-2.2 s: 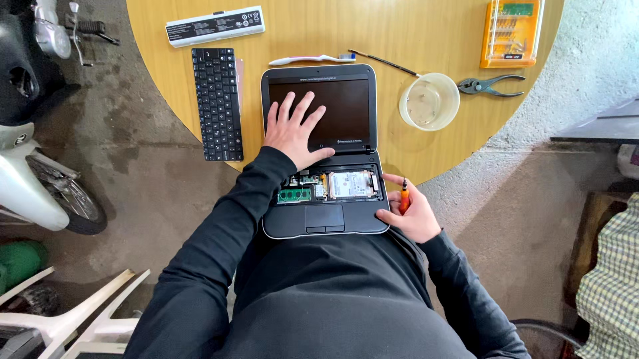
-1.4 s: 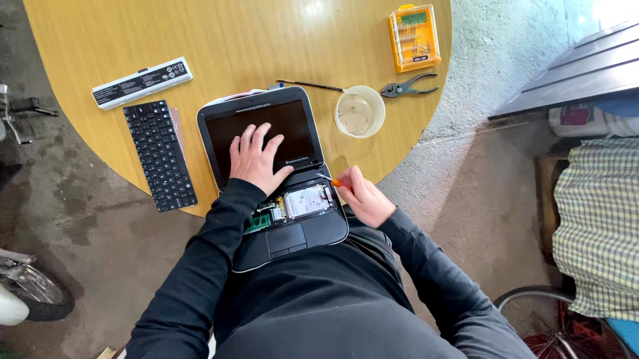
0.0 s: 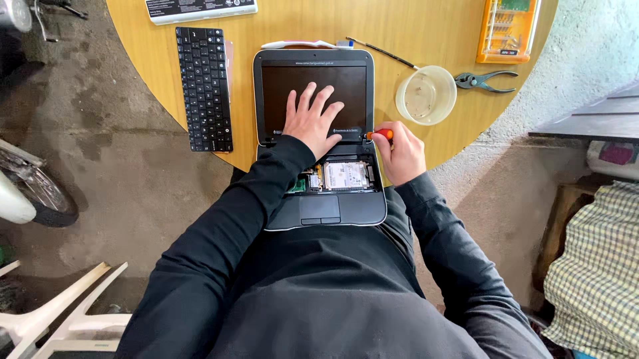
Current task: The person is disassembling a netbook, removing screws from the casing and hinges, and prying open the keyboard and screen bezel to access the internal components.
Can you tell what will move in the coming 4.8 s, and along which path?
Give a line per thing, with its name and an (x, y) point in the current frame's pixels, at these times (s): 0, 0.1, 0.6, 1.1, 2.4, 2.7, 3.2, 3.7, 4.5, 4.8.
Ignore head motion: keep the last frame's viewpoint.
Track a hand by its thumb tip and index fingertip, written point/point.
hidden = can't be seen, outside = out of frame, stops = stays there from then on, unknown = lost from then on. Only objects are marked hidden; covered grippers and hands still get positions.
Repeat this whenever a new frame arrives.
small orange-red screwdriver: (380, 135) (380, 135) (369, 134) (371, 134) (379, 130) (377, 128) (375, 129) (374, 128) (401, 118) (455, 100)
left hand: (337, 137)/(340, 107) (337, 136)/(340, 107) (337, 136)/(339, 106) (337, 136)/(339, 107) (337, 136)/(338, 98) (337, 137)/(339, 95) (344, 141)/(351, 129) (345, 138)/(352, 128) (353, 143)/(357, 131) (356, 145)/(357, 131)
right hand: (373, 134)/(378, 131) (372, 134)/(377, 131) (366, 136)/(369, 126) (365, 134)/(374, 125) (371, 128)/(373, 124) (384, 123)/(380, 121) (377, 129)/(373, 111) (364, 135)/(383, 112) (412, 119)/(411, 102) (480, 102)/(480, 85)

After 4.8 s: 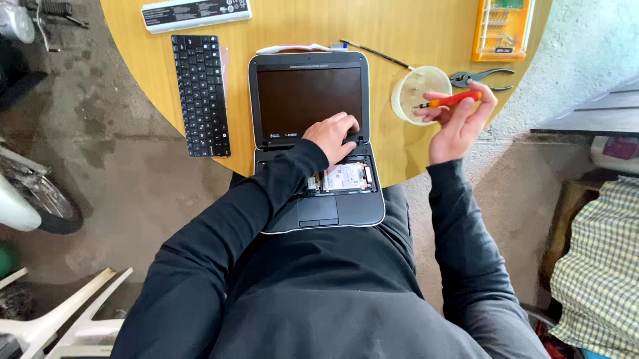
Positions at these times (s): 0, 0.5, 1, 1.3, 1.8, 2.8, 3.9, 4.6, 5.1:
open black netbook: (313, 145) (312, 144) (312, 145) (314, 144) (315, 146) (317, 153) (316, 167) stops
small orange-red screwdriver: (450, 100) (457, 81) (439, 67) (388, 41) (382, 42) (379, 56) (375, 76) (371, 79) (369, 83)
left hand: (353, 146)/(354, 133) (351, 149)/(354, 134) (352, 152)/(356, 132) (352, 151)/(356, 130) (356, 152)/(358, 129) (363, 114)/(347, 74) (361, 123)/(348, 83) stops
right hand: (475, 101)/(475, 83) (442, 80)/(445, 82) (420, 67)/(427, 63) (383, 43)/(391, 31) (375, 44)/(385, 34) (371, 58)/(379, 51) (368, 79)/(373, 74) (369, 79)/(374, 73) (369, 72)/(368, 66)

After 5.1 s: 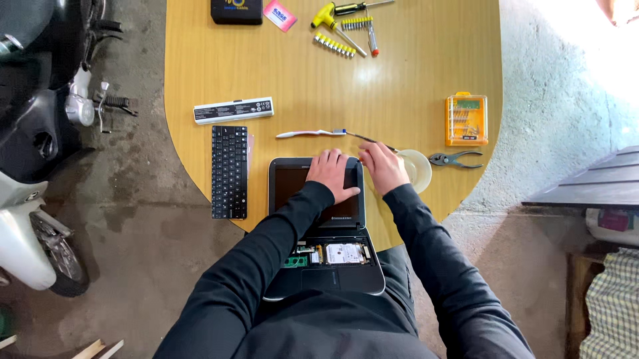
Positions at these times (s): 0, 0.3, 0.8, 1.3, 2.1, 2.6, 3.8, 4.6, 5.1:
left hand: (357, 191)/(345, 158) (358, 192)/(345, 159) (357, 193)/(345, 160) (359, 191)/(345, 159) (353, 158)/(359, 157) stops

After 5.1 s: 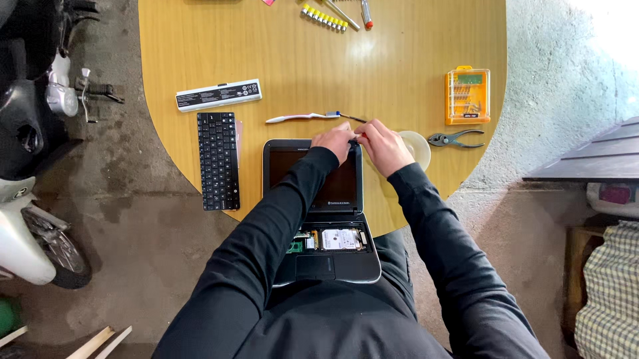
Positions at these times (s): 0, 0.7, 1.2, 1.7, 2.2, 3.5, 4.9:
right hand: (357, 136)/(362, 133) (359, 136)/(366, 132) (369, 131)/(362, 127) (362, 130)/(361, 123) (362, 131)/(366, 115) (363, 132)/(355, 127) (357, 131)/(353, 112)

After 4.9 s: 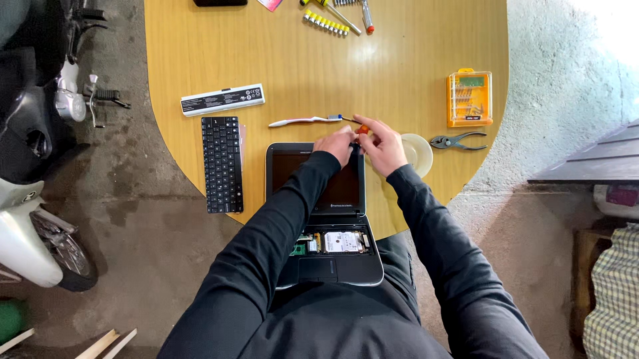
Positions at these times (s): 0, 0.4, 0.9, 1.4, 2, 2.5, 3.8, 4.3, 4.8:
small orange-red screwdriver: (362, 131) (368, 128) (378, 139) (377, 174) (377, 175) (374, 175) (370, 182) stops
left hand: (353, 148)/(358, 140) (353, 147)/(359, 141) (358, 146)/(359, 146) (358, 143)/(358, 144) (360, 143)/(360, 143) (364, 143)/(363, 142) (361, 143)/(361, 145) (363, 136)/(362, 132) (395, 151)/(390, 147)
right hand: (360, 135)/(355, 116) (372, 131)/(361, 116) (377, 142)/(369, 137) (374, 175)/(368, 170) (373, 178)/(368, 171) (368, 179)/(363, 170) (363, 184)/(363, 177) (361, 188)/(364, 176) (360, 186)/(367, 180)

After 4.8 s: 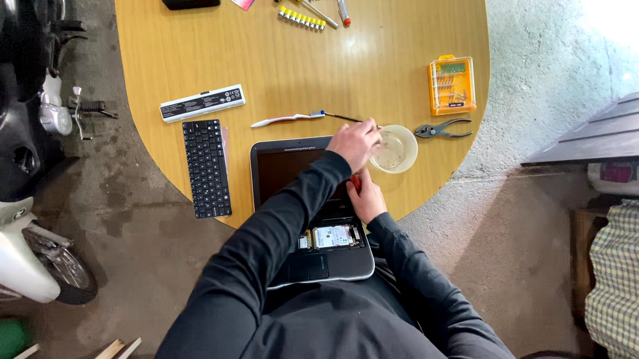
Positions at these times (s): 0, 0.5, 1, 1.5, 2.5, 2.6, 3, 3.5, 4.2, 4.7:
small orange-red screwdriver: (355, 181) (350, 184) (276, 134) (252, 133) (249, 138) (247, 138) (239, 138) (233, 139) stops
left hand: (379, 145)/(373, 142) (252, 148)/(261, 142) (245, 152)/(249, 135) (249, 155)/(245, 135) (247, 155)/(245, 138) (248, 155)/(245, 138) (248, 155)/(246, 138) (247, 153)/(244, 137) (247, 153)/(246, 137) (249, 149)/(241, 139)
right hand: (346, 183)/(354, 177) (343, 189)/(345, 175) (270, 141)/(273, 131) (247, 138)/(249, 124) (243, 143)/(242, 131) (242, 144)/(242, 131) (235, 139)/(230, 133) (230, 142)/(230, 133) (232, 130)/(227, 133) (229, 130)/(222, 137)

